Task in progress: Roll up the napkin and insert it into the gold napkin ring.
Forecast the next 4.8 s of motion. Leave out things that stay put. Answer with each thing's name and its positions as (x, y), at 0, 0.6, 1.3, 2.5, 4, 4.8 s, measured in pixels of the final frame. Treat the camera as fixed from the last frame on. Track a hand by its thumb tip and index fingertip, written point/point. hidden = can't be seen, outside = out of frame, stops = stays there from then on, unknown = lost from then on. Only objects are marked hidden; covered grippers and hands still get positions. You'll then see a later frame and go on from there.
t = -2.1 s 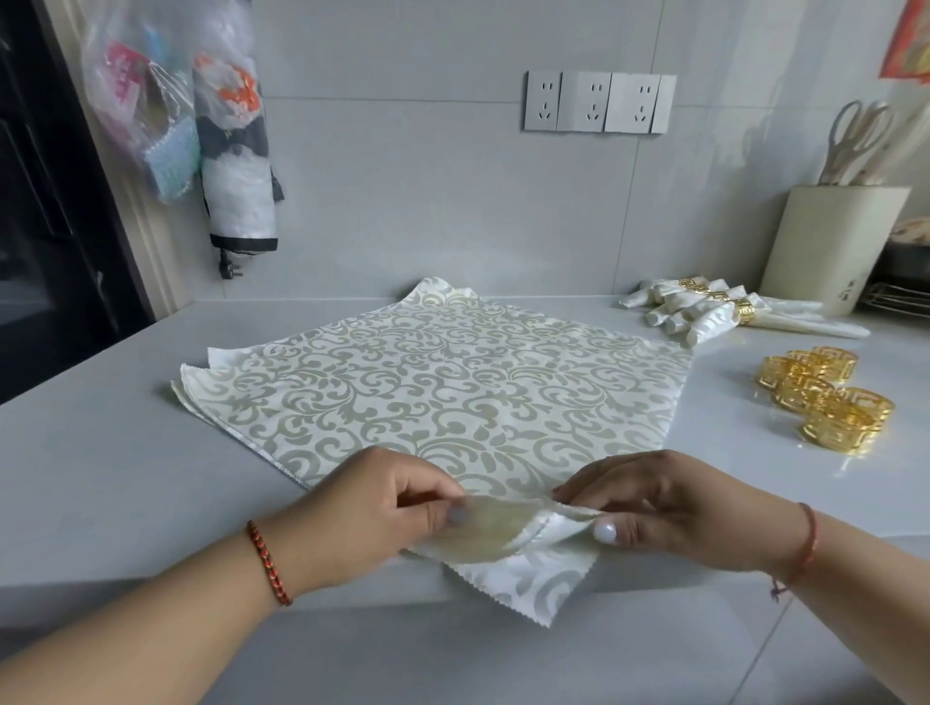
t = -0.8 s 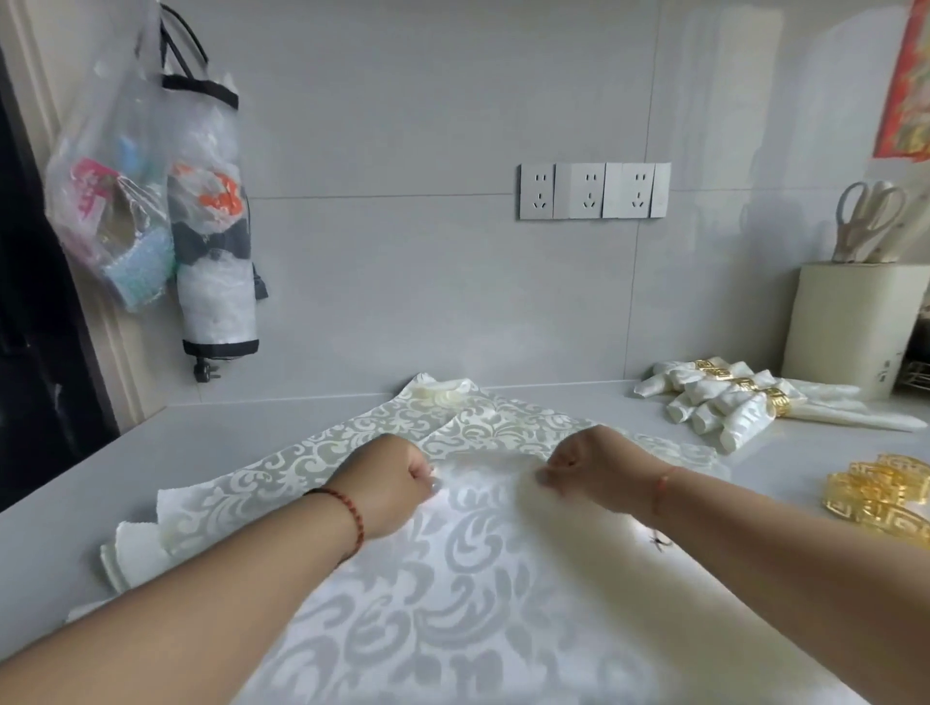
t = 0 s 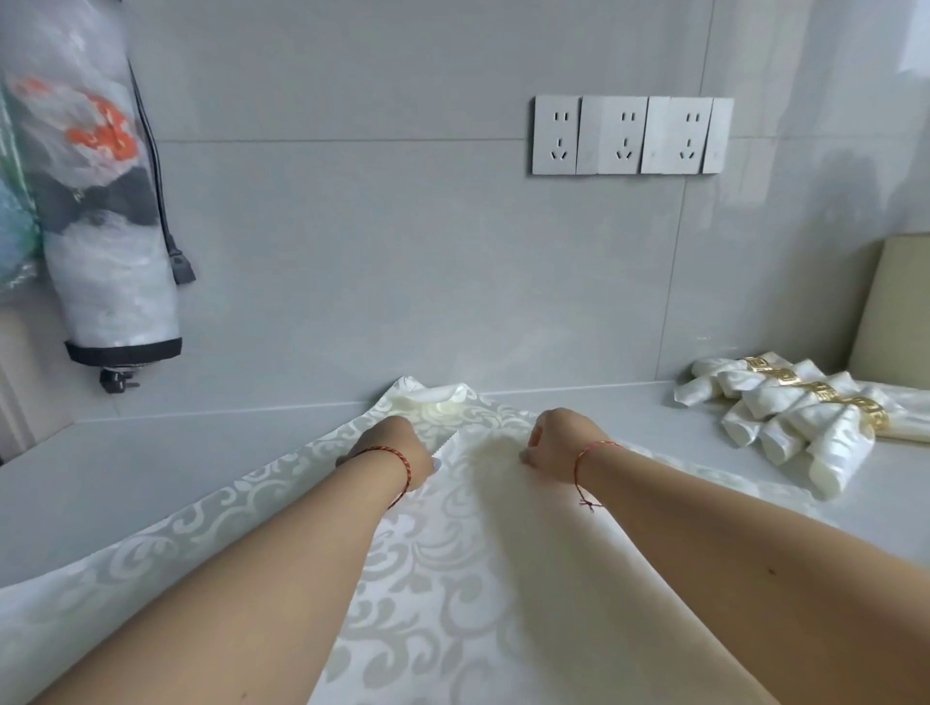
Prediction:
cream patterned cloth napkin: (472, 581) (485, 579) (482, 591) (493, 601) (492, 626) (504, 643)
left hand: (434, 459)/(410, 465) (449, 465)/(445, 461) (471, 476)/(439, 474) (470, 503)/(455, 493) (451, 540)/(442, 519) (463, 562)/(439, 554)
right hand: (525, 449)/(537, 446) (532, 451)/(509, 447) (494, 466)/(503, 465) (507, 501)/(517, 488) (526, 529)/(527, 500) (544, 552)/(544, 530)

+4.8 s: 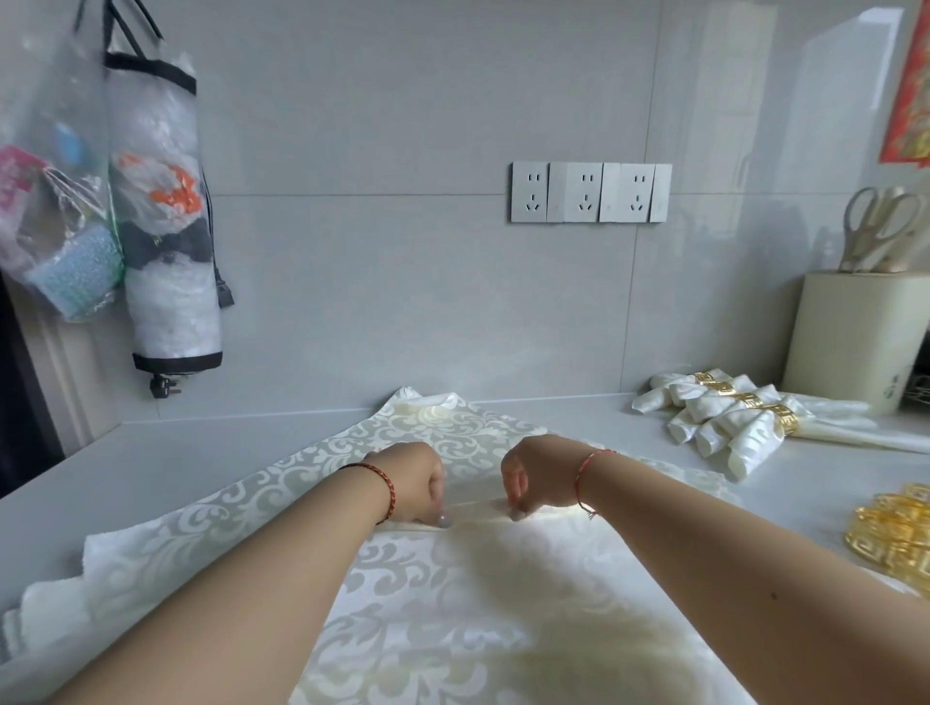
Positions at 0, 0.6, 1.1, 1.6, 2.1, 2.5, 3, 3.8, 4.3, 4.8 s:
cream patterned cloth napkin: (480, 581) (476, 576) (485, 585) (485, 582) (492, 602) (488, 595) (491, 608) (500, 621) (499, 615) (499, 651)
left hand: (449, 523)/(431, 515) (443, 525)/(445, 516) (449, 532)/(434, 533) (456, 550)/(444, 530) (431, 556)/(437, 569) (456, 576)/(449, 544) (440, 578)/(454, 583) (452, 605)/(462, 604) (464, 617)/(463, 585) (429, 637)/(462, 627)
right hand: (512, 516)/(512, 500) (523, 509)/(512, 501) (524, 527)/(526, 524) (526, 541)/(520, 515) (554, 535)/(536, 540) (532, 566)/(525, 530) (558, 560)/(543, 568) (562, 593)/(551, 592) (548, 602)/(544, 574) (602, 610)/(553, 614)

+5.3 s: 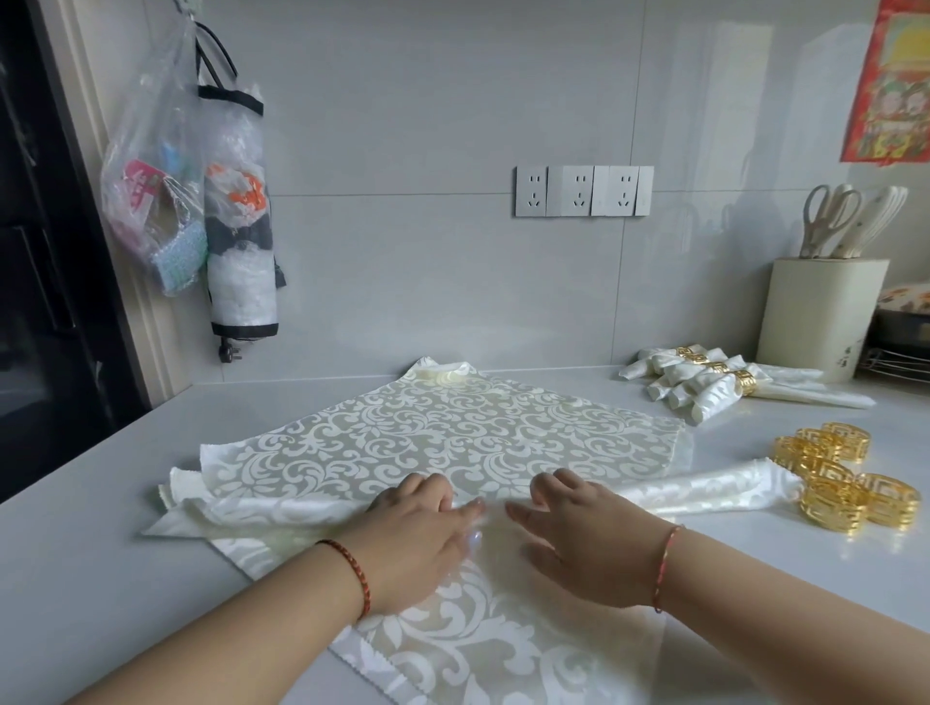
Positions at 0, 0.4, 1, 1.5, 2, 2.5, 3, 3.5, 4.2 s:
cream patterned cloth napkin: (491, 512) (472, 503) (467, 559) (409, 591) (412, 599) (457, 594) (505, 557) (545, 555) (571, 570)
left hand: (478, 525)/(499, 500) (459, 503)/(450, 496) (411, 574)/(413, 566) (357, 580)/(369, 587) (342, 580)/(394, 601) (421, 583)/(406, 577) (498, 510)/(475, 515) (518, 546)/(495, 552) (532, 592)/(541, 579)
right hand: (526, 542)/(513, 515) (483, 509)/(494, 494) (510, 548)/(524, 538) (516, 567)/(437, 568) (504, 552)/(423, 576) (476, 546)/(461, 571) (509, 554)/(523, 555) (548, 535)/(578, 545) (572, 555)/(594, 563)

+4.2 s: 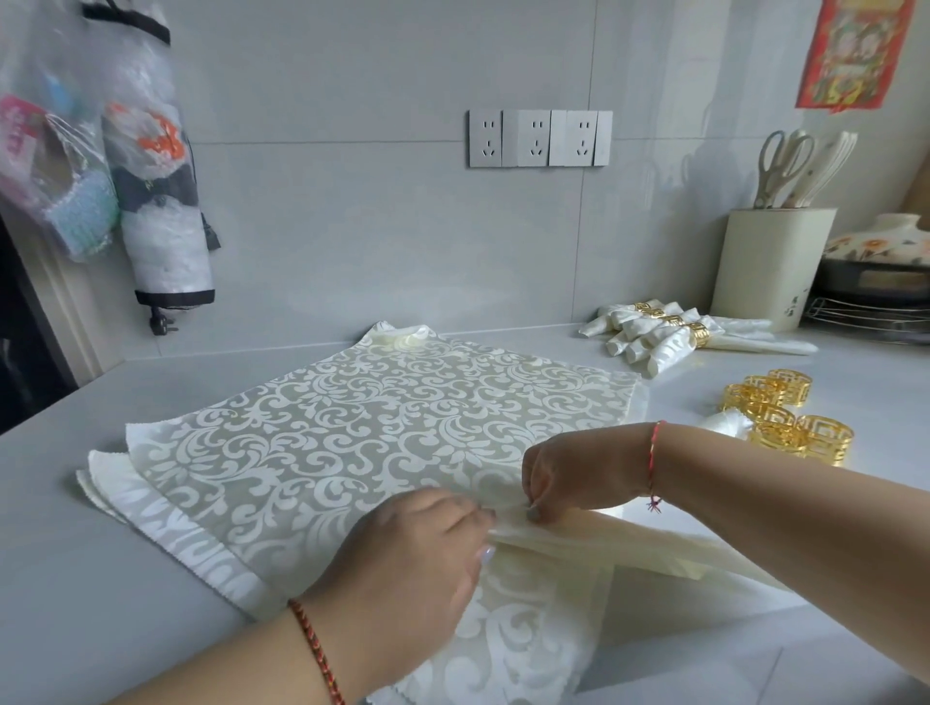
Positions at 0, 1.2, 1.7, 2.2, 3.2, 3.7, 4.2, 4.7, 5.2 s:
cream patterned cloth napkin: (523, 528) (560, 523) (560, 526) (549, 548) (519, 540) (505, 490) (536, 465) (541, 471) (495, 457)
gold napkin ring: (777, 439) (777, 439) (777, 439) (777, 439) (777, 439) (777, 439) (777, 439) (777, 439) (735, 417)
left hand: (481, 554)/(492, 539) (507, 621)/(497, 588) (510, 555)/(525, 485) (455, 551)/(514, 514) (515, 542)/(501, 518) (502, 488)/(504, 452) (512, 467)/(529, 452) (509, 466)/(564, 455) (471, 456)/(521, 432)
right hand: (526, 512)/(548, 518) (593, 491)/(607, 469) unknown

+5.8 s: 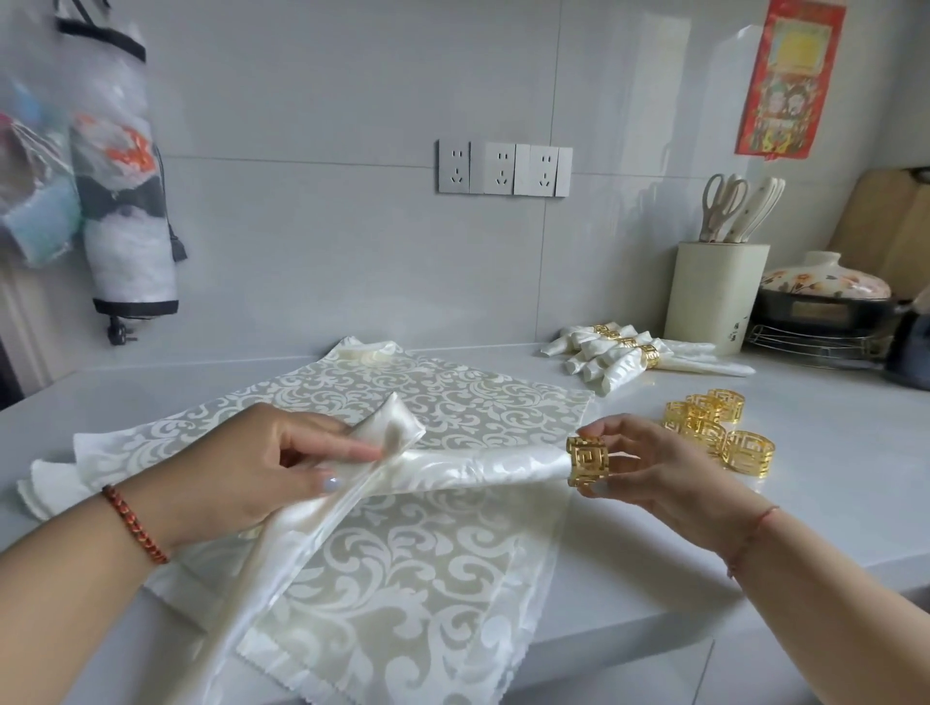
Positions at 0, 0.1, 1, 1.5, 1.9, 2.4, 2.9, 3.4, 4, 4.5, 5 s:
cream patterned cloth napkin: (378, 468) (377, 470) (385, 501) (391, 520) (401, 530) (406, 528) (406, 509) (421, 483) (416, 433) (403, 438) (402, 437)
gold napkin ring: (587, 461) (578, 465) (457, 508) (457, 502) (459, 510) (455, 502) (420, 494) (442, 464) (406, 429) (392, 426) (403, 422)
left hand: (343, 478)/(383, 452) (348, 480)/(385, 456) (376, 509)/(426, 469) (374, 535)/(419, 507) (368, 545)/(431, 525) (388, 542)/(442, 493) (386, 531)/(411, 496) (409, 501)/(412, 448) (422, 431)/(418, 439) (406, 441)/(389, 420) (384, 415)/(381, 431)
right hand: (593, 499)/(582, 446) (591, 505)/(574, 451) (468, 541)/(474, 482) (467, 541)/(482, 486) (474, 539)/(474, 480) (470, 531)/(467, 467) (454, 482)/(451, 454) (457, 426)/(466, 464) (470, 375)/(487, 410) (419, 407)/(432, 408) (430, 409)/(445, 413)

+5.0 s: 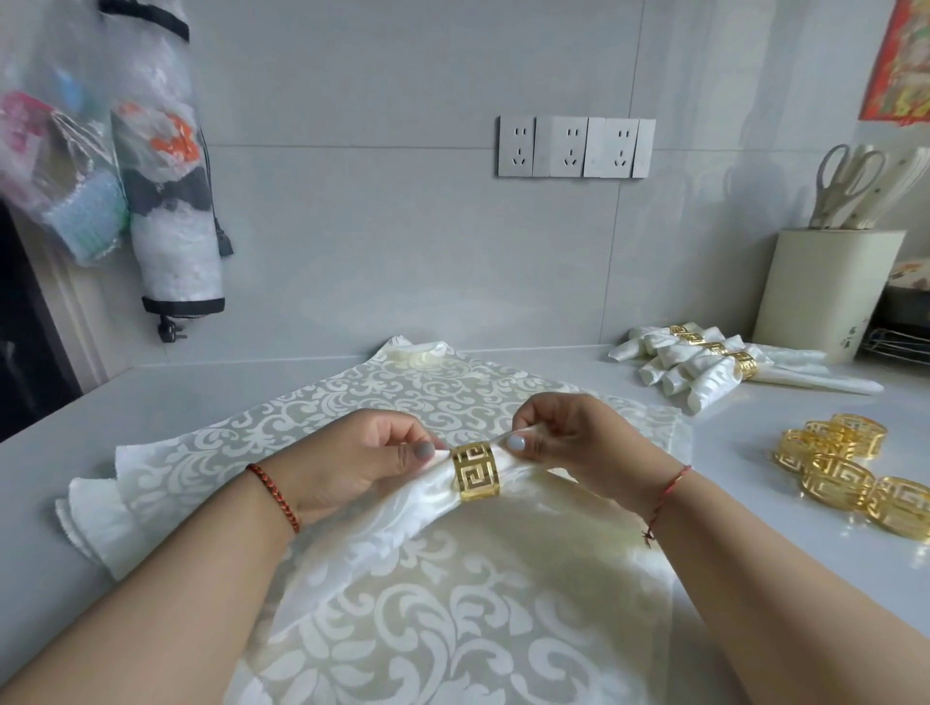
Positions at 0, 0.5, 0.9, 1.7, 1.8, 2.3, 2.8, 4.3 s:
cream patterned cloth napkin: (468, 477) (482, 467) (486, 452) (603, 348) (648, 335) (756, 372) (741, 387) (818, 451)
gold napkin ring: (475, 471) (489, 462) (488, 449) (609, 343) (659, 331) (769, 369) (755, 381) (830, 445)
left hand: (450, 457)/(442, 468) (455, 477)/(435, 450) (442, 457)/(423, 414) (540, 332)/(538, 311) (598, 321)/(586, 308) (730, 360)/(717, 353) (714, 368)/(704, 366) outside
right hand: (499, 440)/(518, 446) (512, 435)/(528, 431) (525, 443)/(537, 409) (668, 324)/(678, 316) (725, 314)/(726, 307) (828, 358)/(808, 348) (808, 377)/(778, 365) outside/(500, 664)

